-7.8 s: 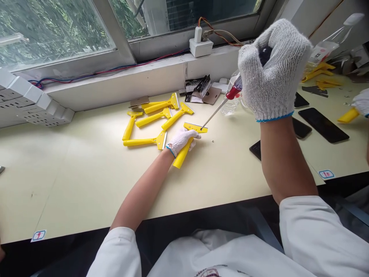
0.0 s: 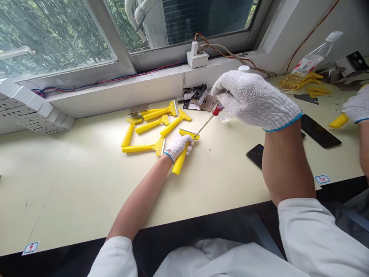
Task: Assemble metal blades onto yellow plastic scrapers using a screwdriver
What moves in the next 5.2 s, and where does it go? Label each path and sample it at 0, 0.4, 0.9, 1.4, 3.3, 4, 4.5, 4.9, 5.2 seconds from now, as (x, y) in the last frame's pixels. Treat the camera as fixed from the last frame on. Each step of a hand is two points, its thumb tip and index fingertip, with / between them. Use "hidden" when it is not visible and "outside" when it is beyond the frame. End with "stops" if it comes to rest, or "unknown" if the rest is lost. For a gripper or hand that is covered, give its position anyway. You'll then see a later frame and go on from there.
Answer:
red-collared screwdriver: (216, 112) (220, 110) (221, 108) hidden hidden hidden hidden hidden (226, 151)
yellow plastic scraper: (183, 153) (183, 153) (182, 153) (184, 154) (179, 152) (190, 139) (185, 136) (162, 184) (161, 186)
thin metal blade: (190, 132) (189, 132) (190, 132) (193, 133) (202, 142) stops
left hand: (193, 141)/(191, 142) (193, 141)/(191, 143) (194, 140)/(191, 142) (196, 142)/(193, 142) (194, 138)/(192, 142) (197, 145)/(201, 141) (189, 140)/(191, 136) (182, 162)/(174, 171) (171, 159)/(162, 153)
right hand: (223, 94)/(210, 95) (219, 89)/(218, 91) (222, 100)/(211, 97) (216, 100)/(210, 98) unknown

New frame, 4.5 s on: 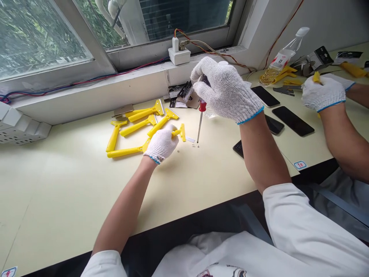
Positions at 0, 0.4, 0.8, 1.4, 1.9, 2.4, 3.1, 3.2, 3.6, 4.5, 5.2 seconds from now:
red-collared screwdriver: hidden hidden (202, 149) (215, 165) (215, 165) (215, 165) (215, 165) (215, 165) (215, 165) (216, 142) (206, 127)
yellow plastic scraper: (171, 136) (151, 187) (150, 189) (164, 181) (162, 176) (173, 162) (151, 176) (150, 175) (158, 159) (142, 150) (142, 150)
yellow plastic scraper: (130, 152) (130, 152) (130, 152) (130, 152) (130, 152) (130, 152) (130, 152) (130, 152) (130, 152) (131, 153) (157, 178)
thin metal blade: (190, 139) (190, 139) (190, 139) (190, 139) (189, 141) (190, 141) (185, 137) stops
left hand: (175, 140)/(177, 135) (170, 162)/(162, 173) (158, 160)/(149, 156) (173, 146)/(177, 141) (168, 175)/(167, 167) (178, 156)/(183, 156) (152, 177)/(158, 167) (154, 176)/(158, 168) (163, 155)/(164, 151) (135, 155)/(137, 151) (164, 162)/(164, 159)

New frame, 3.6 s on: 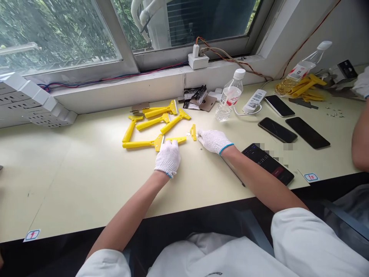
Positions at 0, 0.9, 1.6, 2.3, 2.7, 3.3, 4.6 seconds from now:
red-collared screwdriver: (232, 170) (230, 136) (224, 124) (212, 133) (213, 132) (214, 132) (203, 138)
yellow plastic scraper: (172, 150) (164, 137) stops
yellow plastic scraper: (143, 144) (145, 145) (169, 167) stops
left hand: (174, 150)/(175, 147) (149, 147)/(151, 143) (177, 153)/(177, 152) (177, 153)/(177, 154) (176, 153)/(178, 155) (176, 153)/(178, 155) (175, 154)/(175, 156)
right hand: (200, 137)/(200, 135) (218, 116)/(219, 121) (236, 104)/(238, 115) (224, 117)/(232, 121) (226, 115)/(233, 120) (228, 116)/(235, 120) (218, 122)/(223, 133)

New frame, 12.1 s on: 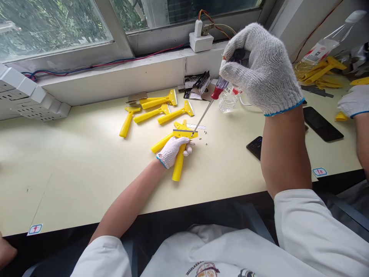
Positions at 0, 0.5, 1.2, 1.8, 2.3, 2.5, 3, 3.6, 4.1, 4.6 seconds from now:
red-collared screwdriver: (217, 93) (217, 95) (226, 88) (225, 89) (233, 79) (228, 88) (211, 100) (212, 99) (212, 100) (211, 114)
right hand: (226, 70)/(223, 62) (224, 73)/(221, 64) (234, 64)/(232, 61) (234, 62)/(230, 61) (251, 46)/(249, 38) (239, 61)/(236, 53) (218, 78)/(215, 74) (220, 75)/(216, 71) (222, 78)/(216, 74) (207, 93)/(223, 95)

